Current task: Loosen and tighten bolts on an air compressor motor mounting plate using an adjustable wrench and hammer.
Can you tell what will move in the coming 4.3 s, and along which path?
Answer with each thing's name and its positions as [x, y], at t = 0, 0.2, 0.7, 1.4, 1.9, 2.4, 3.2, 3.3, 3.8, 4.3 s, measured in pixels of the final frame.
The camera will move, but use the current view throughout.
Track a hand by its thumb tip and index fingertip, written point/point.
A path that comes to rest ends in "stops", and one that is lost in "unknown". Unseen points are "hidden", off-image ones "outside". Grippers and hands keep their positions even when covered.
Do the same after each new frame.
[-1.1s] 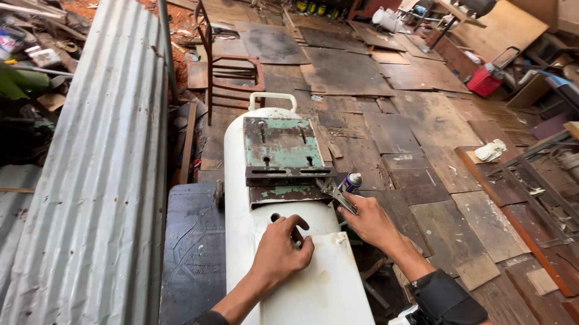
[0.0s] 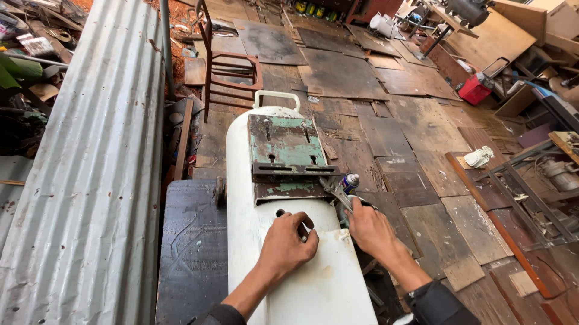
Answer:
silver adjustable wrench: [342, 197] [343, 195] [343, 200] [353, 198] [362, 205] [361, 197] [357, 201] [355, 201] [355, 206] [367, 205]
left hand: [313, 233]/[307, 233] [313, 235]/[307, 233] [324, 246]/[310, 242] [330, 240]/[314, 244] stops
right hand: [349, 213]/[355, 200] [348, 212]/[359, 210] [347, 212]/[357, 219] [358, 206]/[356, 211] [373, 215]/[369, 223] [365, 204]/[360, 208] [367, 213]/[364, 220] [365, 213]/[362, 219] [368, 227]/[365, 235] [370, 214]/[375, 217]

